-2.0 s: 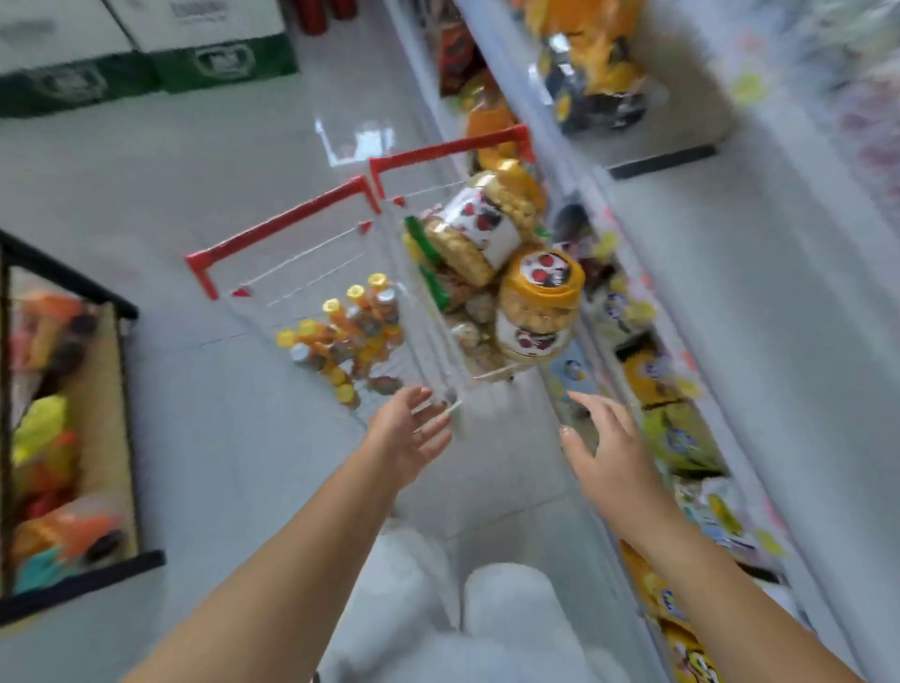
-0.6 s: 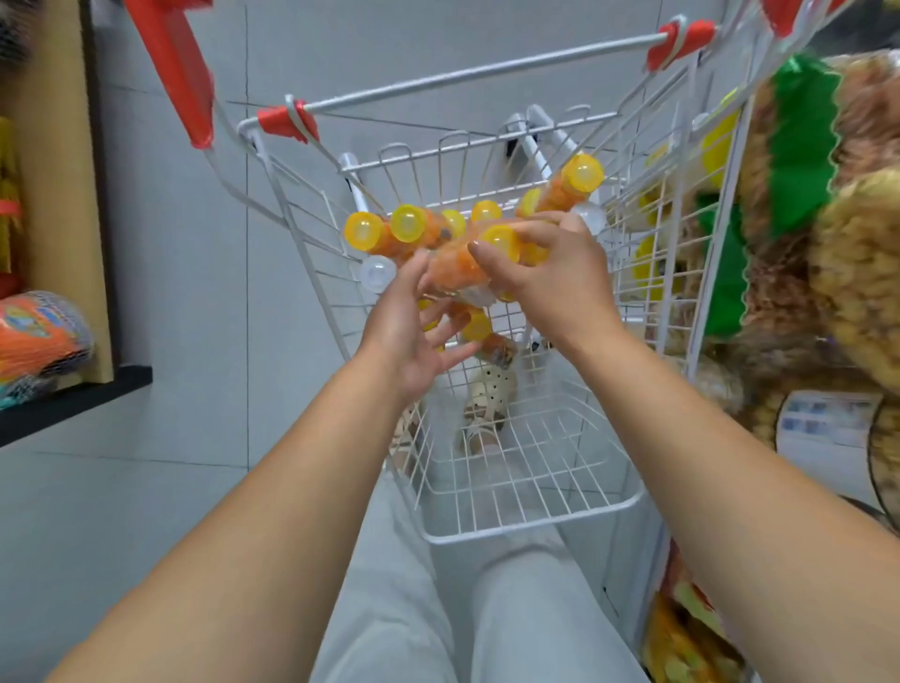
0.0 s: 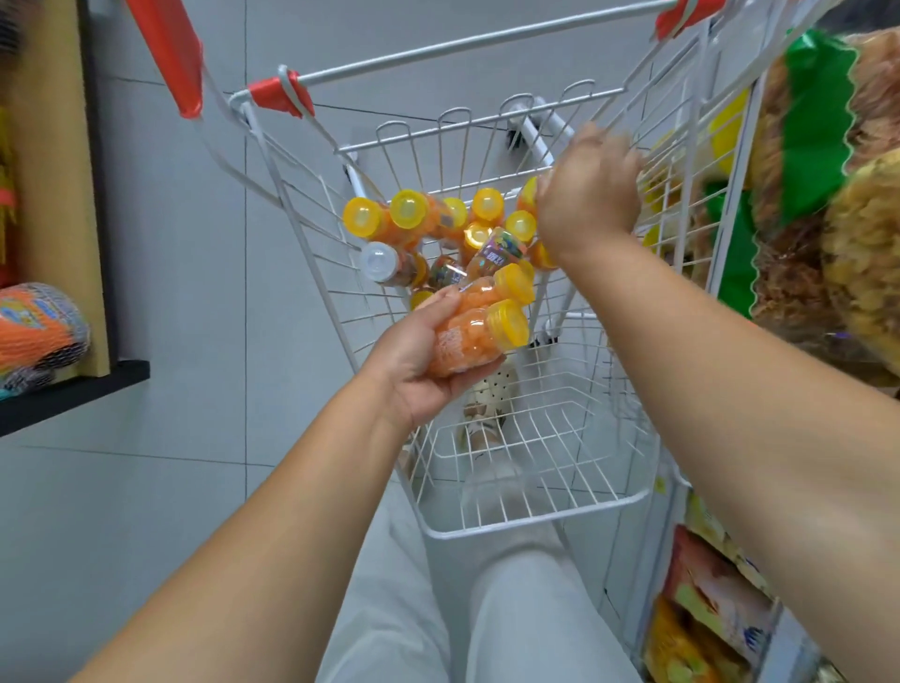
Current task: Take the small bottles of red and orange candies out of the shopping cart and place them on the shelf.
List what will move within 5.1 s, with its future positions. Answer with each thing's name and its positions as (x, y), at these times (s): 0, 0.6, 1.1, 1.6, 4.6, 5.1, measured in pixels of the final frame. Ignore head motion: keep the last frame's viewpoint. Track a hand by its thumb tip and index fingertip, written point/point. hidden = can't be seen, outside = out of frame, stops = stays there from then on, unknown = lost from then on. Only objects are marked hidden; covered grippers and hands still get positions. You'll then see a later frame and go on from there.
small orange candy bottle with yellow cap: (478, 338) (435, 347) (432, 344) (631, 442) hidden hidden
small orange candy bottle with yellow cap: (492, 290) (443, 281) (443, 272) (694, 295) hidden hidden
small orange candy bottle with yellow cap: (419, 213) (416, 219) (448, 210) outside hidden hidden
left hand: (466, 292)/(474, 289) (421, 311)/(445, 315) (420, 311)/(448, 305) (683, 376)/(759, 411) unknown
right hand: (568, 174)/(586, 141) (436, 229)/(396, 191) (446, 212)/(443, 166) outside unknown

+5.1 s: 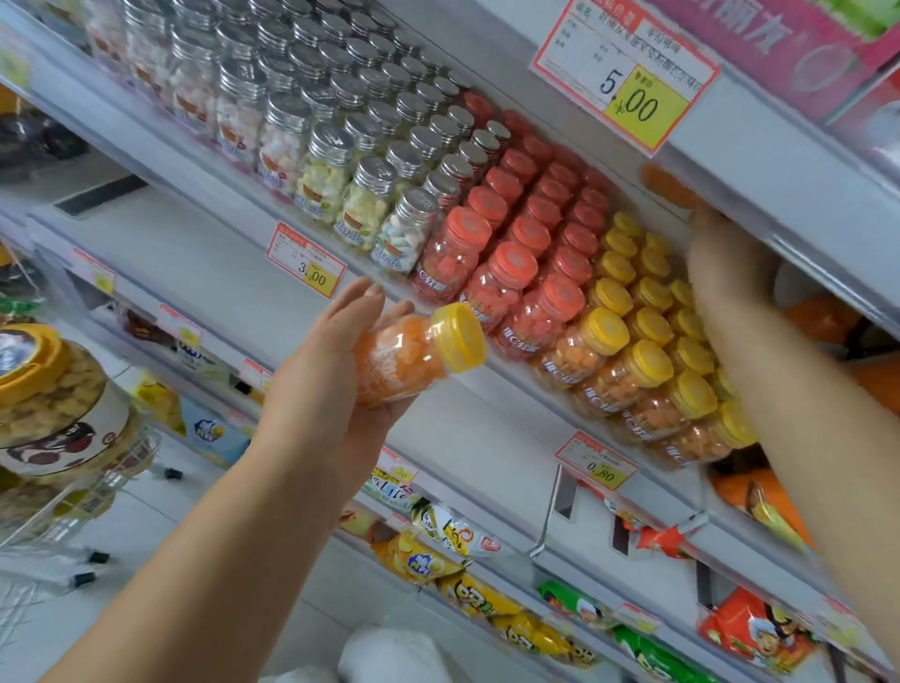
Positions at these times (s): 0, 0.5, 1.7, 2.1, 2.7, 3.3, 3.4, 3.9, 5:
small orange candy bottle with yellow cap: (418, 355) (408, 357) hidden (650, 223) hidden hidden hidden hidden hidden
small orange candy bottle with yellow cap: (571, 236) (626, 206) hidden hidden hidden hidden hidden hidden hidden
left hand: (388, 290)/(388, 277) (377, 301)/(381, 288) (372, 312)/(385, 307) (359, 321)/(372, 316) outside outside outside outside outside

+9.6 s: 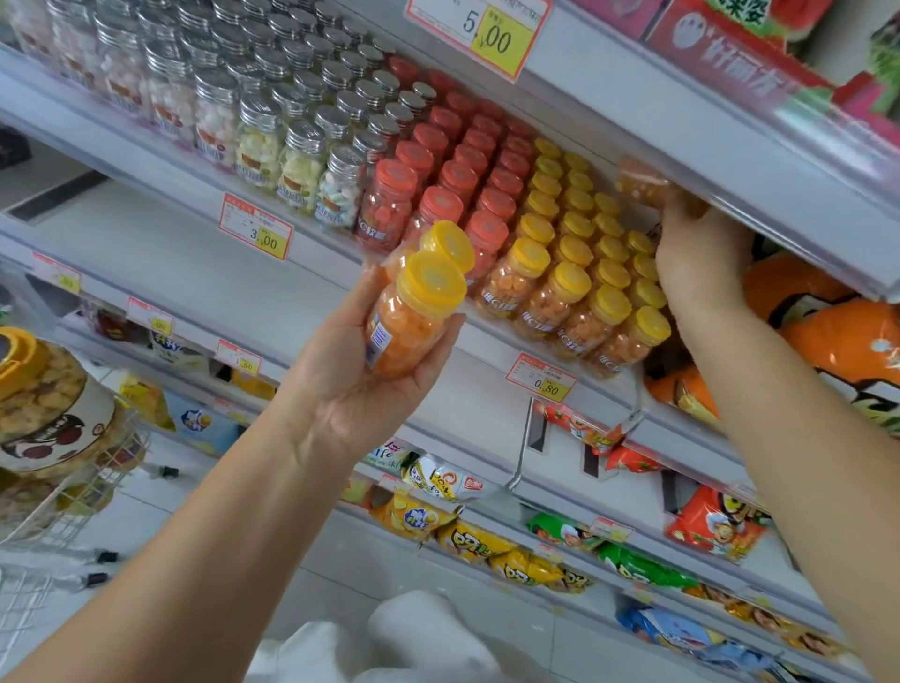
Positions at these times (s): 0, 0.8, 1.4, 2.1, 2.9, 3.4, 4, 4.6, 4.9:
small orange candy bottle with yellow cap: (413, 313) (453, 330) (448, 312) (436, 303) hidden hidden hidden hidden hidden
small orange candy bottle with yellow cap: (439, 249) (468, 275) (636, 154) (604, 183) hidden hidden hidden hidden hidden
left hand: (389, 255)/(433, 268) (431, 266)/(459, 285) (429, 254)/(429, 253) (414, 248)/(420, 253) (383, 216)/(395, 212) (379, 238)/(388, 240) (165, 295)/(175, 292) outside outside
right hand: (662, 180)/(669, 193) (619, 173)/(612, 175) (629, 147)/(612, 166) (608, 163)/(610, 168) unknown

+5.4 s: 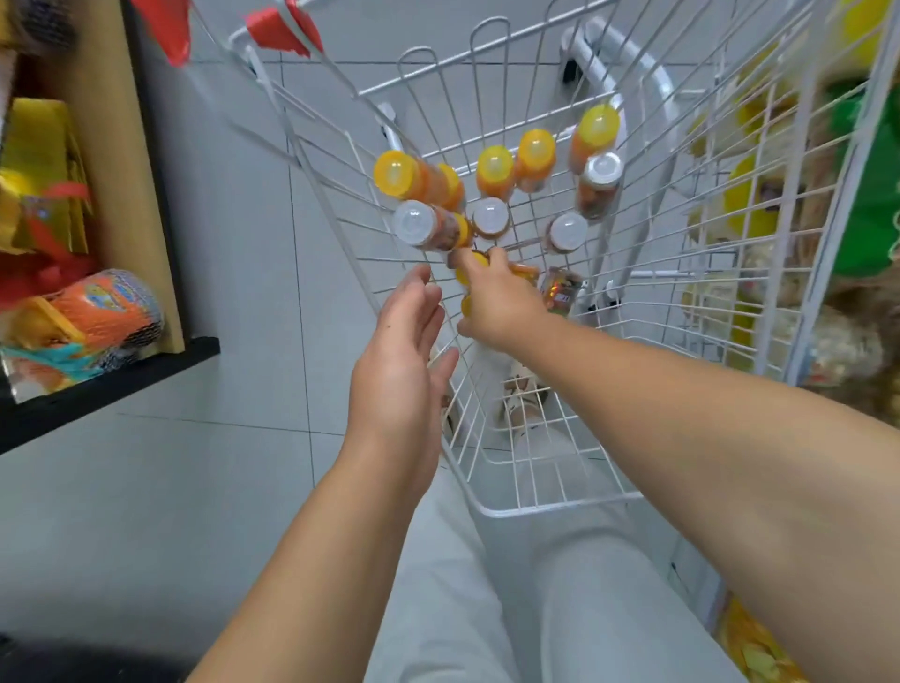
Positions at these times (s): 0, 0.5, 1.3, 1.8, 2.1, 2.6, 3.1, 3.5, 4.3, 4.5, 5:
small orange candy bottle with yellow cap: (471, 303) (512, 337) (517, 343) outside hidden hidden hidden hidden hidden hidden hidden
small orange candy bottle with yellow cap: (472, 266) (528, 268) (495, 281) hidden hidden hidden hidden hidden hidden hidden hidden
small orange candy bottle with yellow cap: (495, 172) (495, 172) (509, 173) outside hidden hidden hidden hidden hidden hidden hidden
left hand: (419, 285)/(431, 265) (478, 222)/(501, 244) (460, 271)/(506, 292) (708, 566)/(727, 554) unknown
right hand: (468, 317)/(457, 266) (538, 329)/(546, 255) (498, 179)/(527, 164) unknown

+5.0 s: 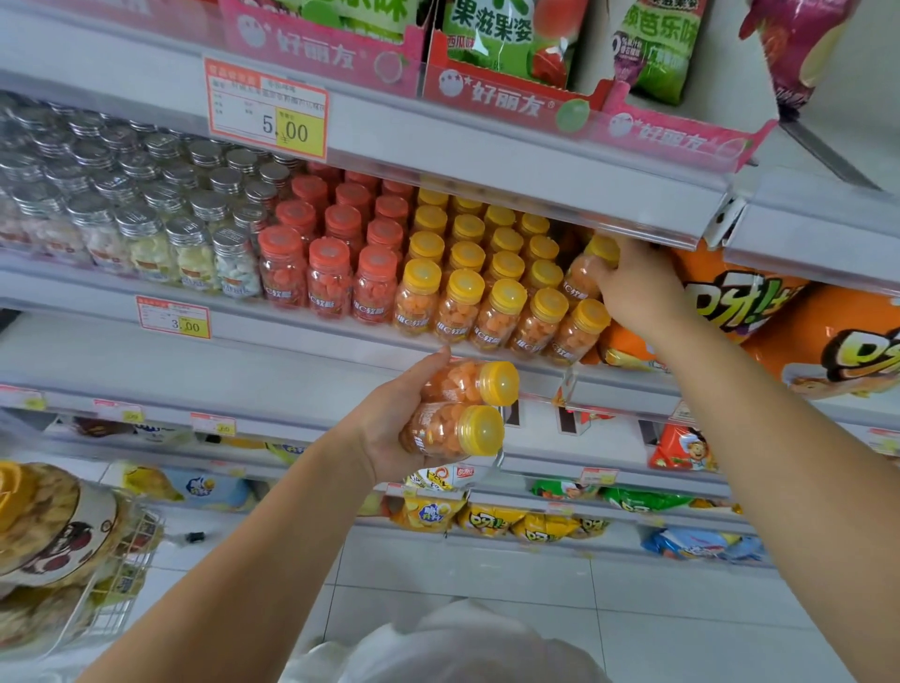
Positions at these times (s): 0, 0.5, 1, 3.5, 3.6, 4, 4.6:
small orange candy bottle with yellow cap: (453, 430) (463, 428) (458, 407) hidden hidden hidden hidden
small orange candy bottle with yellow cap: (471, 383) (476, 382) (469, 359) hidden hidden hidden hidden
small orange candy bottle with yellow cap: (591, 266) (581, 274) hidden (563, 293) (563, 293) (563, 293) hidden
left hand: (455, 352)/(476, 378) (458, 353)/(477, 383) (444, 335)/(470, 362) (429, 298)/(456, 310) (427, 293)/(452, 303) (422, 298)/(445, 306) (343, 346)/(371, 346)
right hand: (590, 253)/(603, 243) (575, 264)/(587, 250) (576, 255)/(564, 242) unknown

